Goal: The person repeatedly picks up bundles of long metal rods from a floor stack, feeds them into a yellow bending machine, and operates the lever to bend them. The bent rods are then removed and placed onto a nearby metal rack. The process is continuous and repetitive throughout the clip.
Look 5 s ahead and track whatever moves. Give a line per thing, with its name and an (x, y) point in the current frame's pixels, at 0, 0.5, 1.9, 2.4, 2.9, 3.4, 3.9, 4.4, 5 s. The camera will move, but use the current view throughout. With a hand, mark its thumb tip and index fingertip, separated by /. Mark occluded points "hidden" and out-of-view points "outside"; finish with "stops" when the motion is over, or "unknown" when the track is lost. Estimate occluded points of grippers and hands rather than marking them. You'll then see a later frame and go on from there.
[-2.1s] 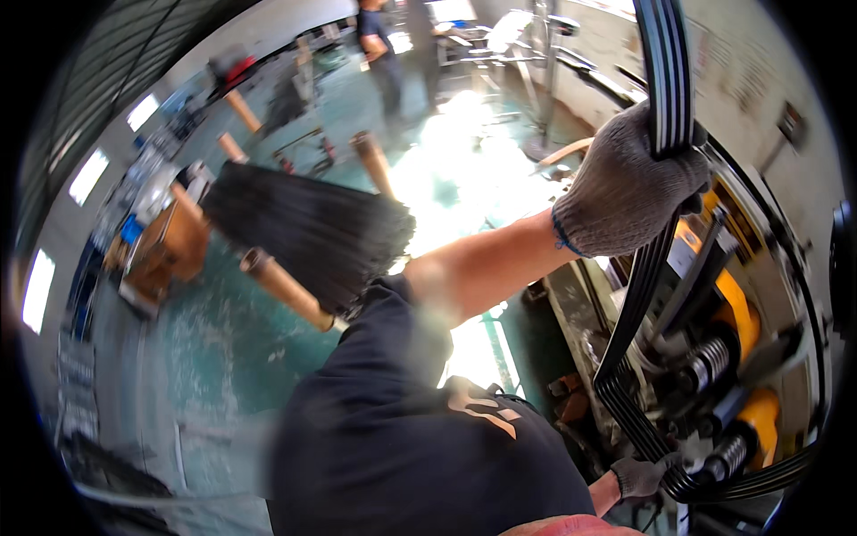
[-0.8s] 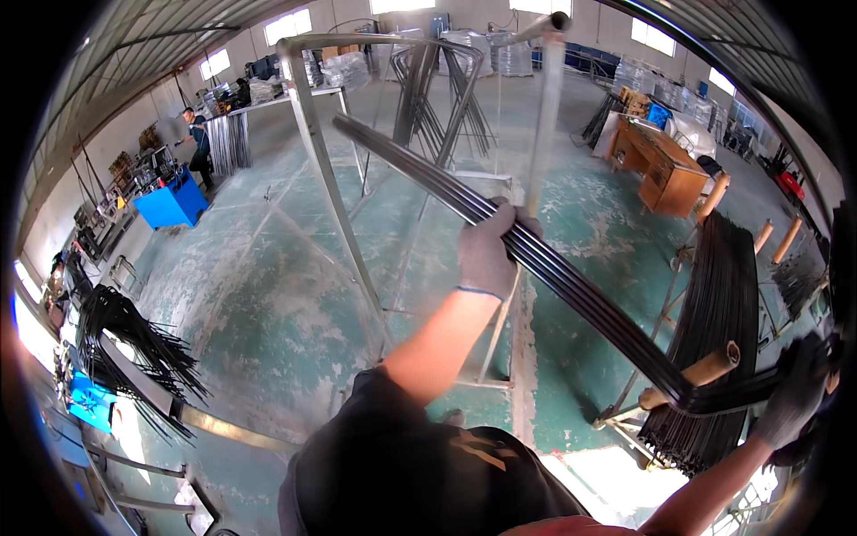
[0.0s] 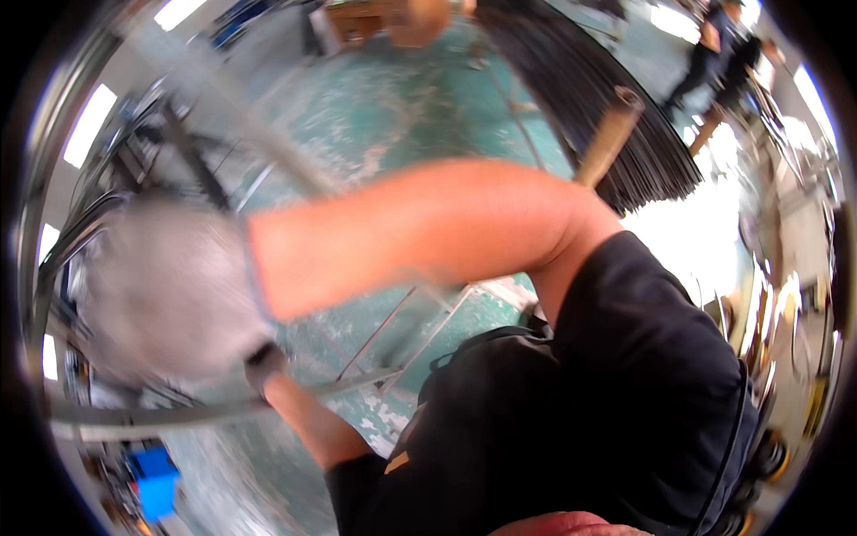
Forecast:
bundle of U-shaped black metal rods: (67, 248) (187, 192) hidden hidden hidden hidden hidden hidden hidden
bundle of long black metal rods: hidden hidden (612, 121) (640, 145) (654, 206) (735, 326) (757, 397) (747, 443) (736, 457)
left hand: (247, 351)/(244, 343) (440, 317)/(433, 324) (599, 158)/(596, 161) (645, 163)/(646, 172) (664, 161)/(663, 163) (762, 270)/(761, 273) (799, 264)/(801, 274) (786, 312)/(785, 315) (786, 351)/(782, 359)
right hand: (162, 337)/(163, 320) (607, 194)/(611, 186) (629, 170)/(634, 182) (681, 245)/(687, 254) (664, 407)/(669, 407) (688, 440)/(692, 438) (673, 525)/(666, 523) (702, 524)/(703, 523) (695, 529)/(693, 522)

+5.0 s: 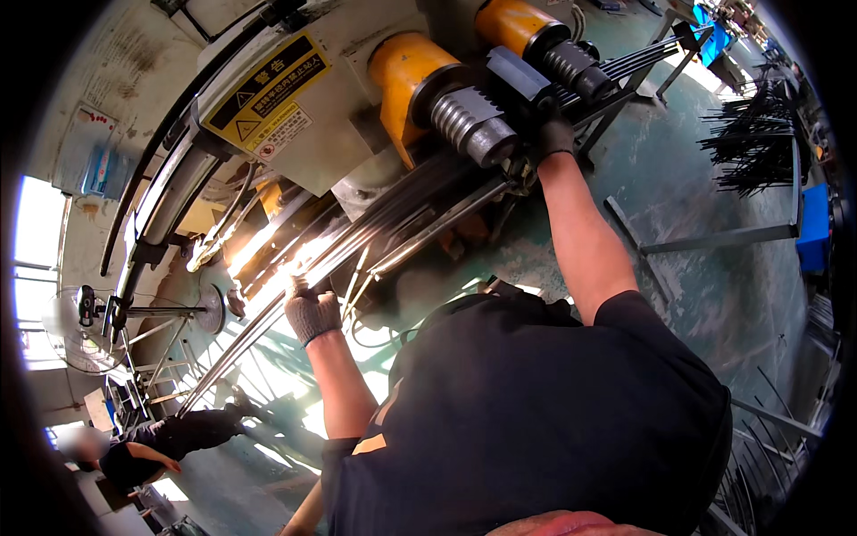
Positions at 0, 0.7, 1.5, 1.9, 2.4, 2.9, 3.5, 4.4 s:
bundle of long black metal rods: (462, 172) (455, 188) (427, 191) (394, 211) (360, 230) (363, 224) (393, 206) (483, 217)
left hand: (288, 271)/(296, 259) (297, 273)/(298, 258) (313, 270)/(331, 261) (235, 364)/(241, 353) (202, 394)/(206, 377) (220, 373)/(220, 373) (201, 388)/(203, 378) (343, 343)/(356, 331)
right hand: (545, 96)/(530, 103) (560, 121)/(544, 119) (528, 204)/(537, 196) (545, 209)/(541, 220) (532, 260)/(529, 279) (512, 259)/(514, 268) (515, 265)/(519, 277) (523, 231)/(523, 227)

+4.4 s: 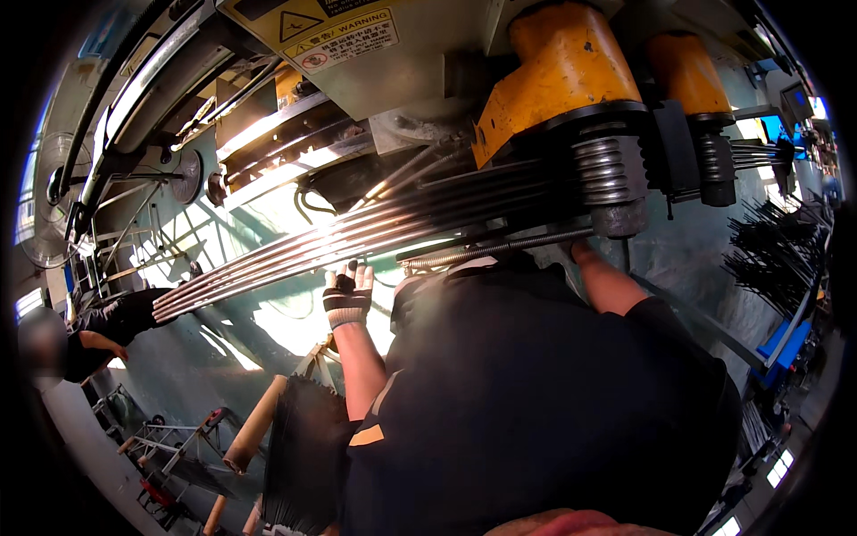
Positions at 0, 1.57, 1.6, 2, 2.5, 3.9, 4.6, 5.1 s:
bundle of long black metal rods: (516, 192) (552, 147) (556, 147) (597, 144) (588, 151) (590, 152) (581, 156) (589, 136)
left hand: (326, 274)/(343, 262) (177, 285)/(192, 225) (155, 289)/(168, 224) unknown
right hand: (549, 226)/(551, 221) (659, 164)/(652, 147) (659, 159)/(653, 143) (651, 128)/(642, 118) (655, 132)/(644, 122) (654, 115)/(646, 108) (636, 129)/(628, 115) (637, 119)/(635, 112)

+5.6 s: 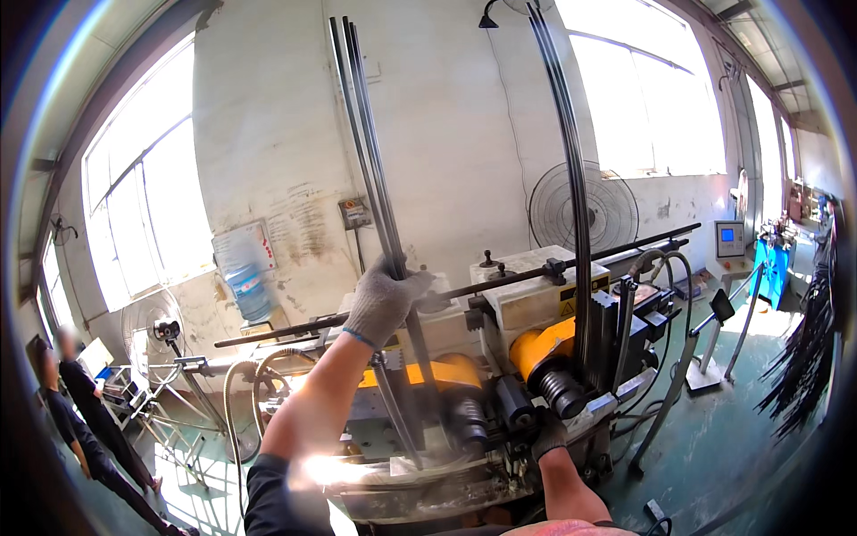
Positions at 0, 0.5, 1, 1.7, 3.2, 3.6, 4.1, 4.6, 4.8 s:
bundle of long black metal rods: (506, 435) (511, 440) (516, 430) outside hidden hidden hidden hidden hidden
left hand: (429, 276)/(411, 265) (432, 271)/(414, 262) (374, 279)/(398, 270) (199, 493)/(187, 465) unknown
right hand: (543, 409)/(541, 406) (541, 410)/(539, 407) (548, 421)/(550, 415) (515, 453)/(499, 454) unknown

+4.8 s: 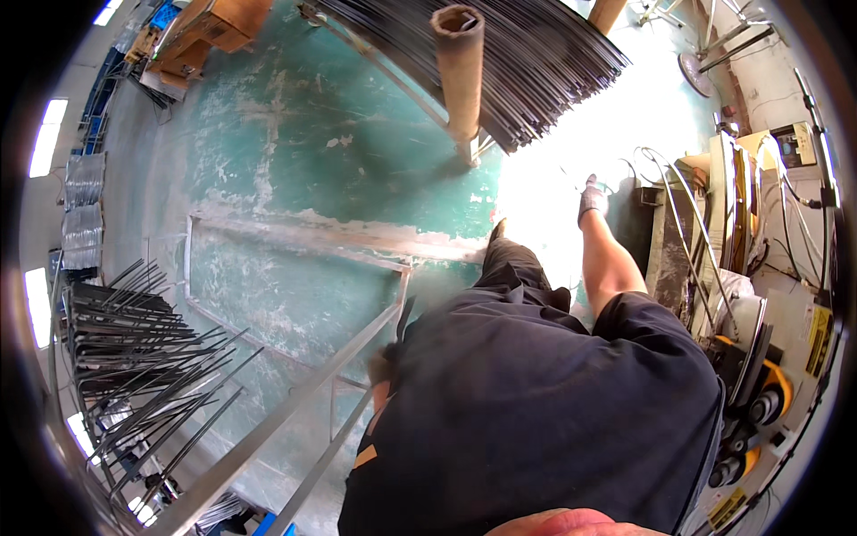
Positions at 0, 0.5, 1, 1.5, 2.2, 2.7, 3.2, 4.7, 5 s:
bundle of long black metal rods: hidden hidden hidden outside outside (560, 41) (615, 144) (746, 372) (738, 375)
left hand: (395, 346)/(389, 353) (351, 105)/(349, 106) (448, 8)/(442, 7) (429, 20)/(423, 23) (538, 30)/(535, 26) (526, 22)/(538, 33) (590, 30)/(594, 30) (769, 199)/(767, 205) (777, 231)/(774, 237)
right hand: (590, 172)/(591, 197) (554, 118)/(570, 122) (589, 67)/(604, 55) (585, 55)/(590, 57) (594, 35)/(605, 49) (671, 215)/(682, 222) (644, 408)/(652, 404) (709, 460)/(712, 454) (707, 453)/(710, 441)

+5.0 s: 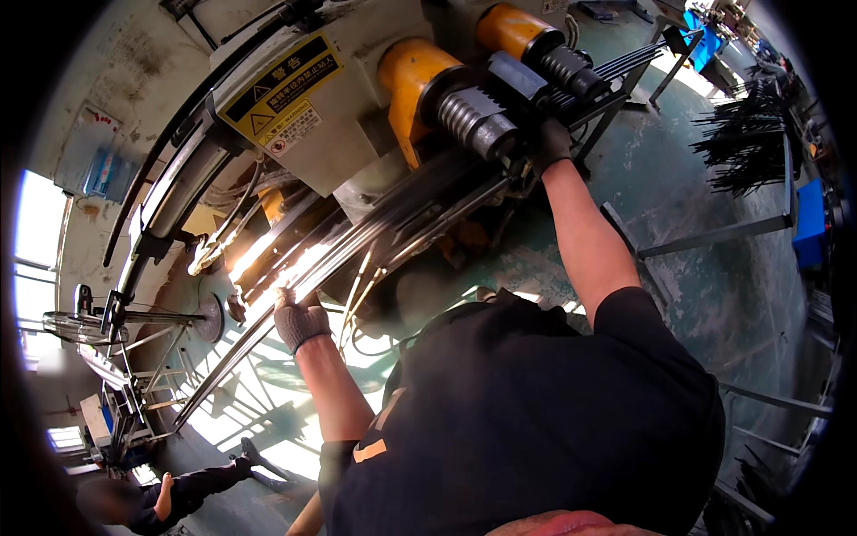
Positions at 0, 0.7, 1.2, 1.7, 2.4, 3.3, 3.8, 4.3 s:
bundle of long black metal rods: (455, 174) (450, 184) (443, 184) (440, 184) (377, 217) (366, 224) (405, 197) (411, 201)
left hand: (277, 282)/(283, 272) (261, 297)/(264, 285) (275, 284)/(280, 272) (337, 267)/(321, 257) (211, 386)/(217, 370) (206, 379)/(208, 366) (200, 386)/(203, 371) (193, 396)/(202, 376)
right hand: (543, 100)/(525, 103) (531, 107)/(520, 115) (561, 147)/(554, 139) (551, 172)/(547, 172) (553, 233)/(550, 243) (503, 278)/(508, 289) (525, 292)/(528, 302) (511, 291)/(515, 290)

